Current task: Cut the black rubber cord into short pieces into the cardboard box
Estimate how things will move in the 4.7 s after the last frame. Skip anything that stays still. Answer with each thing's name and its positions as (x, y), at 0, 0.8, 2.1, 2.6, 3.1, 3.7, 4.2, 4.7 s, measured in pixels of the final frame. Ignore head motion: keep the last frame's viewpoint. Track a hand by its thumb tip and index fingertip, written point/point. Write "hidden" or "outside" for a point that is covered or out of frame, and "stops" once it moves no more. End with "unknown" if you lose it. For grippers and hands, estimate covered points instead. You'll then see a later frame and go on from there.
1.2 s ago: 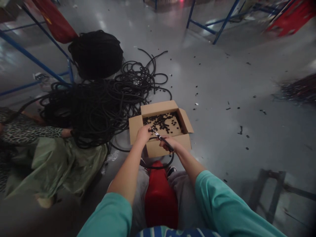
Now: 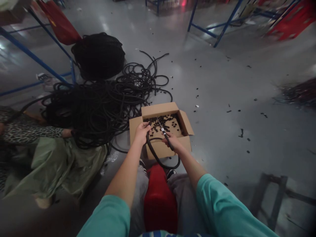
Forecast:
black-handled scissors: (164, 132) (155, 135) (156, 135) (155, 135) (151, 137) (153, 136) stops
looped black rubber cord: (162, 165) (158, 167) (153, 168) (149, 165) (149, 166) (152, 166) stops
left hand: (152, 126)/(149, 124) (145, 127)/(143, 125) (137, 126)/(136, 124) (137, 129)/(136, 127) (139, 127)/(138, 124) (148, 130)/(148, 128) stops
right hand: (163, 141)/(161, 135) (154, 141)/(154, 140) (156, 133)/(151, 137) (152, 141)/(151, 139) (150, 147)/(148, 140) (152, 146)/(149, 138) (155, 145)/(151, 136) (155, 144)/(151, 137)

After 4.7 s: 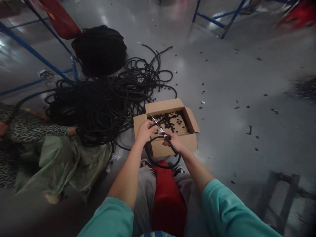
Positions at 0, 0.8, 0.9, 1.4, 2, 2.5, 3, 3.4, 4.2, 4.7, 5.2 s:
black-handled scissors: (162, 132) (163, 133) (163, 133) (164, 134) (164, 136) (165, 133) (170, 131) (166, 133) stops
looped black rubber cord: (162, 167) (161, 168) (161, 168) (161, 169) (161, 171) (163, 171) (163, 172) (164, 174) (163, 171) stops
right hand: (164, 143)/(159, 135) (164, 145)/(160, 136) (164, 145)/(160, 137) (166, 144)/(161, 138) (166, 145)/(161, 139) (167, 143)/(163, 138) (171, 141)/(168, 137) (169, 144)/(165, 138) (169, 146)/(162, 137) stops

